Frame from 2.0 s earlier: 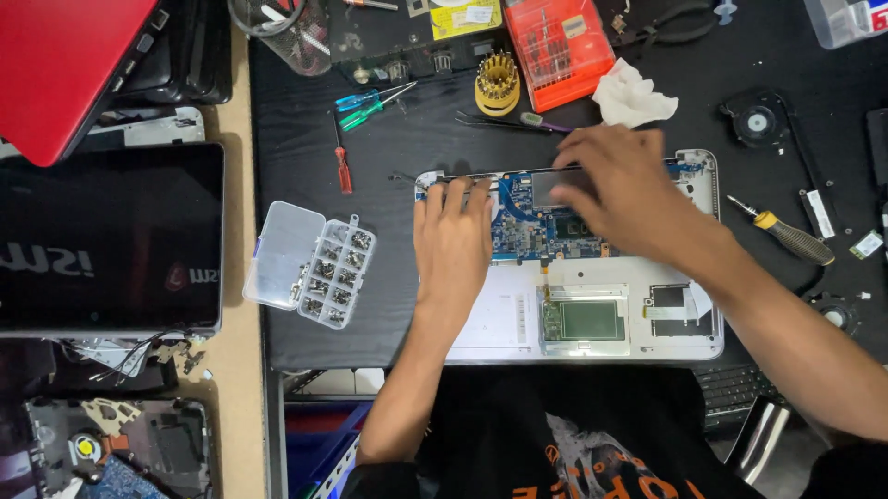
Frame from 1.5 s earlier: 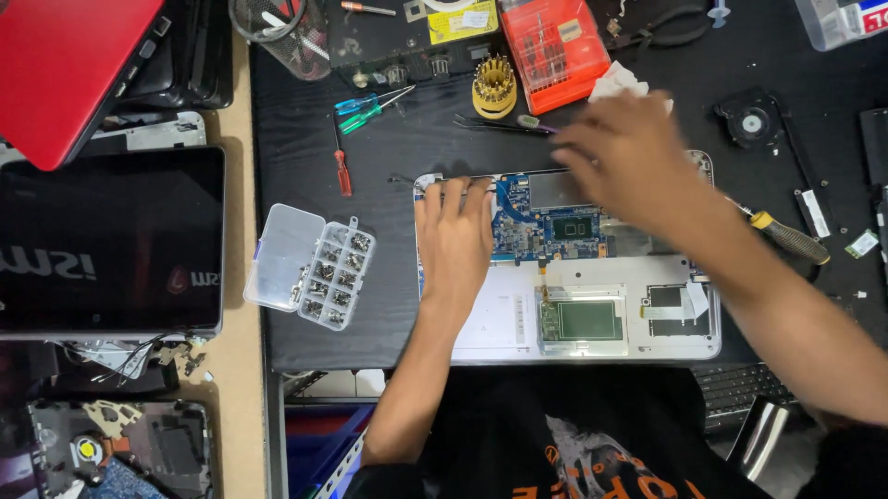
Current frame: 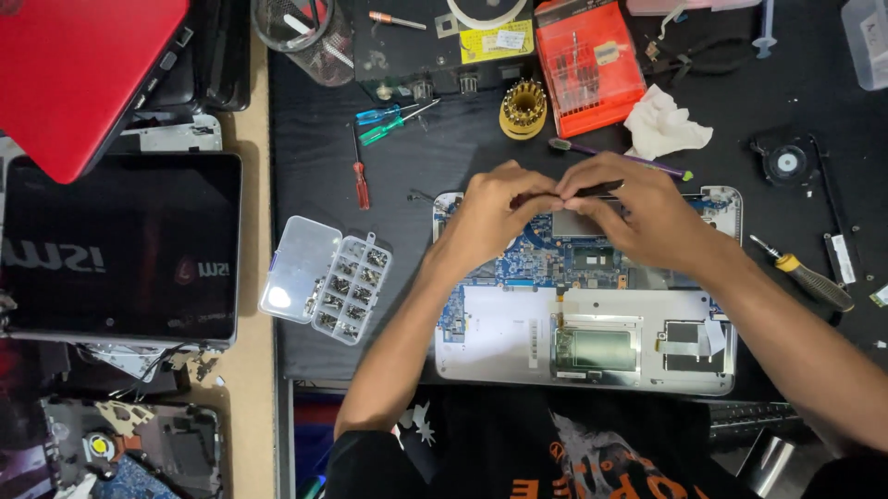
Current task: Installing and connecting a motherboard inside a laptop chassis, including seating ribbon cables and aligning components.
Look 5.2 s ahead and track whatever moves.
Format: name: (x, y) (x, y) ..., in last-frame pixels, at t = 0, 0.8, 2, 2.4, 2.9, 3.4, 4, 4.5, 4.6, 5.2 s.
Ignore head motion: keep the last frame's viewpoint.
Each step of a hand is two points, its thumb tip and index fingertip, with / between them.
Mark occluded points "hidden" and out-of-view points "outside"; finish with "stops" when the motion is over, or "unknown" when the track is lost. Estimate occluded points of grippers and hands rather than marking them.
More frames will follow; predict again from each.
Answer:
black tweezers: (588, 191) (592, 200) (602, 206) (603, 209) (602, 202) (599, 209) (599, 209) (603, 205) (604, 212) (603, 223)
left hand: (560, 204)/(563, 191) (517, 182)/(528, 176) (528, 205)/(529, 199) (527, 205)/(530, 200) (528, 207)/(531, 202) stops
right hand: (567, 196)/(561, 195) (568, 200)/(559, 199) (577, 199)/(566, 207) (575, 207)/(566, 214) (574, 199)/(566, 213) (565, 210)/(559, 214) (569, 209)/(560, 213) (575, 207)/(566, 210) (573, 213)/(560, 217) (569, 214)/(557, 218)

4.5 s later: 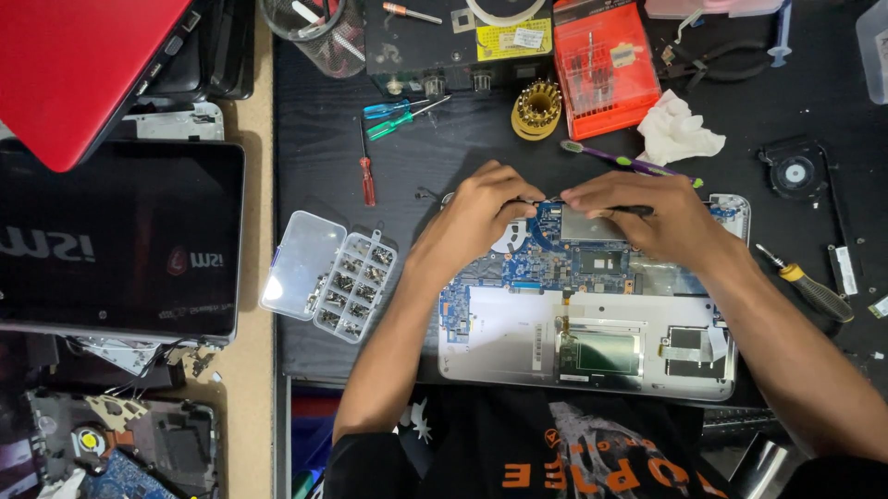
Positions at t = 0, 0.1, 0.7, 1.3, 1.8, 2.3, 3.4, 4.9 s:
black tweezers: (617, 209) (619, 216) (617, 228) (615, 219) (616, 226) (617, 213) (593, 174) (587, 172)
right hand: (589, 210)/(579, 213) (587, 216)/(574, 220) (583, 217)/(571, 221) (584, 214)/(569, 218) (581, 219)/(569, 227) (588, 201)/(578, 216) (570, 181)/(566, 177) (568, 186)/(568, 181)

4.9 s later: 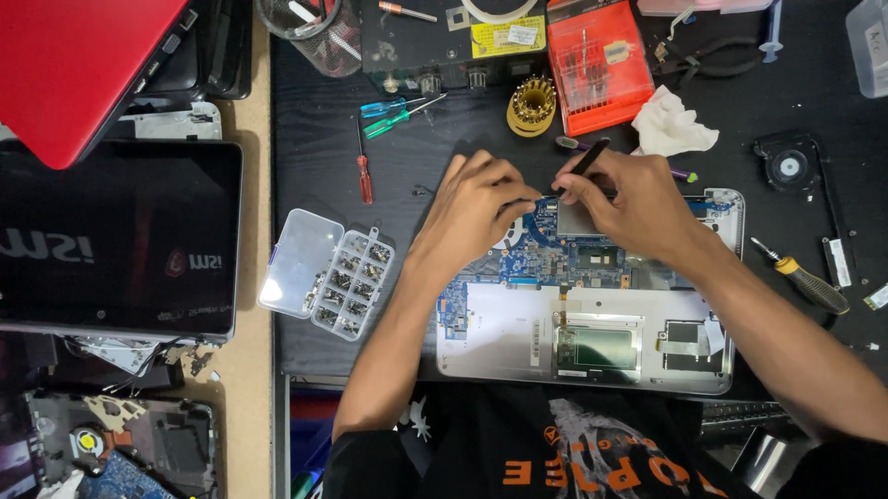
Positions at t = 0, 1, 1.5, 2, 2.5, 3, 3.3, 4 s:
black tweezers: (581, 166) (603, 184) (604, 171) (606, 168) (600, 175) (601, 174) (600, 176) (598, 181)
left hand: (534, 205)/(533, 199) (520, 214)/(523, 200) (509, 212)/(506, 208) (509, 211)/(509, 211) (520, 213)/(506, 194) (508, 205)/(515, 197) (521, 207)/(524, 194) (521, 211)/(531, 201)
right hand: (562, 181)/(562, 176) (578, 188)/(572, 181) (583, 179)/(573, 173) (585, 177)/(574, 174) (579, 180)/(571, 175) (581, 176)/(573, 171) (577, 180)/(570, 178) (576, 185)/(571, 190)

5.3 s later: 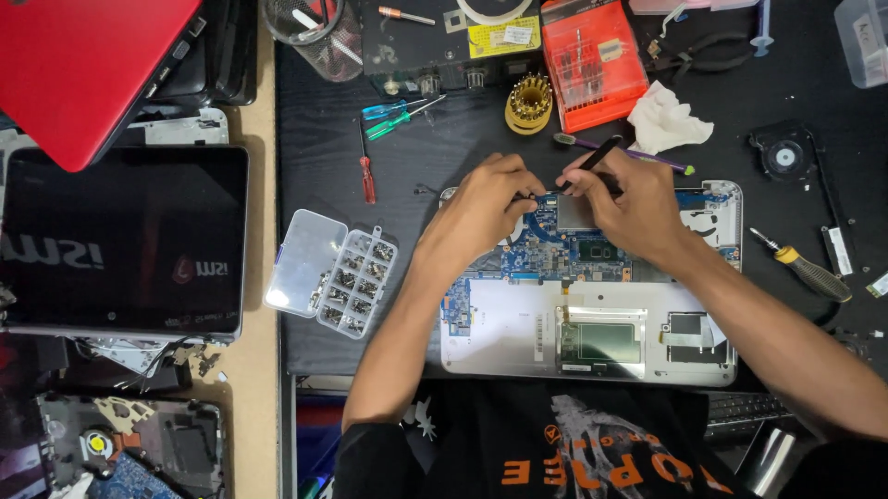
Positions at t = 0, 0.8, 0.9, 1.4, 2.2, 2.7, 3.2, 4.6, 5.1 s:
black tweezers: (588, 164) (593, 165) (593, 164) (584, 175) (610, 161) (604, 168) (589, 165) (587, 171) (588, 172)
thin black cable: (531, 195) (531, 196) (531, 196) (532, 194) (561, 192) (550, 193) (546, 194) (534, 196) (530, 197)
left hand: (533, 208)/(535, 196) (535, 208)/(537, 195) (534, 207)/(539, 193) (537, 199)/(540, 191) (549, 187)/(541, 188) (538, 182)/(527, 183) (534, 184)/(523, 188) (533, 205)/(531, 196) (533, 207)/(531, 194)
right hand: (571, 168)/(569, 165) (573, 164)/(572, 169) (572, 164)/(572, 170) (565, 171)/(566, 178) (590, 162)/(586, 162) (581, 170)/(574, 167) (570, 166)/(566, 168) stops

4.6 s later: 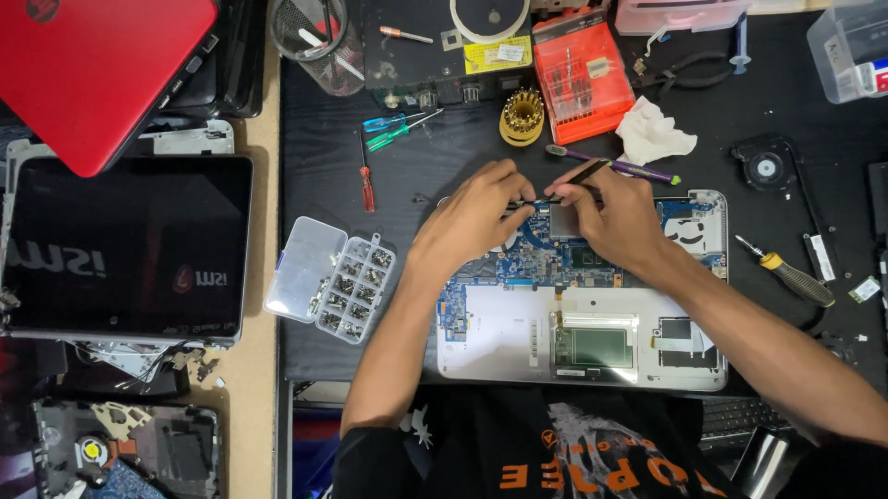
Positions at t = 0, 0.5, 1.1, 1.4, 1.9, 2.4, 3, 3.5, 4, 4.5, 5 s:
black tweezers: (577, 179) (578, 180) (578, 181) (573, 196) (571, 200) (563, 207) (594, 177) (636, 183) (637, 200) (649, 192) (598, 168)
left hand: (527, 211)/(525, 203) (526, 213)/(525, 201) (525, 217)/(524, 204) (527, 217)/(526, 203) (527, 210)/(526, 202) (529, 204)/(527, 200) (531, 202)/(520, 203) (517, 223)/(514, 219) (517, 219)/(514, 213) (524, 221)/(524, 216) (518, 224)/(524, 217)
right hand: (562, 179)/(557, 179) (561, 179)/(558, 181) (563, 179)/(558, 181) (554, 190)/(555, 192) (548, 195)/(556, 196) (542, 195)/(538, 201) (571, 179)/(569, 178) (612, 187)/(611, 182) (614, 200)/(612, 198) (624, 191)/(618, 190) (578, 173)/(576, 175)

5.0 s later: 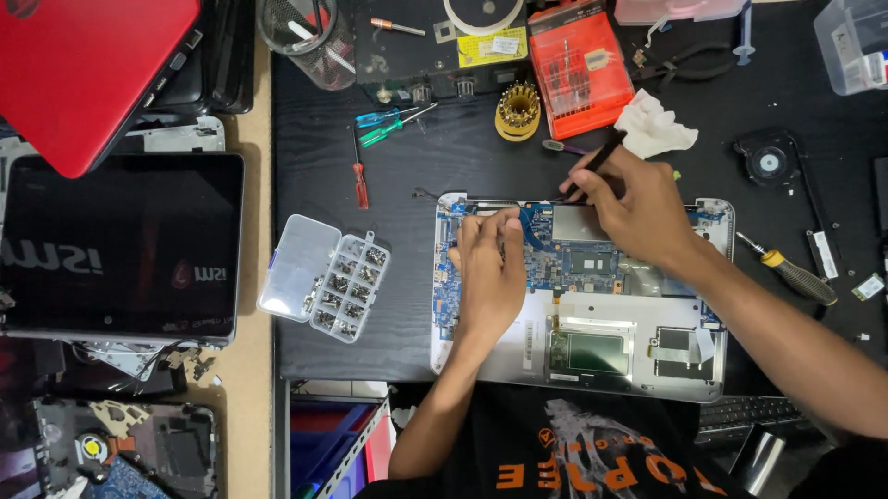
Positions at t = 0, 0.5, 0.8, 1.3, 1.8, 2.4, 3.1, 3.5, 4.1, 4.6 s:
black tweezers: (594, 165) (583, 156) (578, 152) (577, 150) (571, 149) (582, 149) (563, 179) (558, 180) (559, 176) (556, 191)
left hand: (512, 222)/(518, 215) (511, 223)/(518, 213) (512, 223)/(519, 214) (510, 224)/(518, 214) (512, 219)/(512, 211) (536, 202)/(534, 202) (541, 199)/(541, 196) (531, 193)/(531, 191) (498, 231)/(516, 208) (486, 237)/(515, 214)
right hand: (573, 170)/(571, 172) (564, 157)/(564, 168) (560, 158)/(563, 171) (558, 155)/(561, 169) (551, 153)/(553, 163) (562, 154)/(561, 164) (558, 199)/(559, 192) (554, 201)/(556, 196) (554, 197)/(562, 195) (561, 208)/(548, 201)

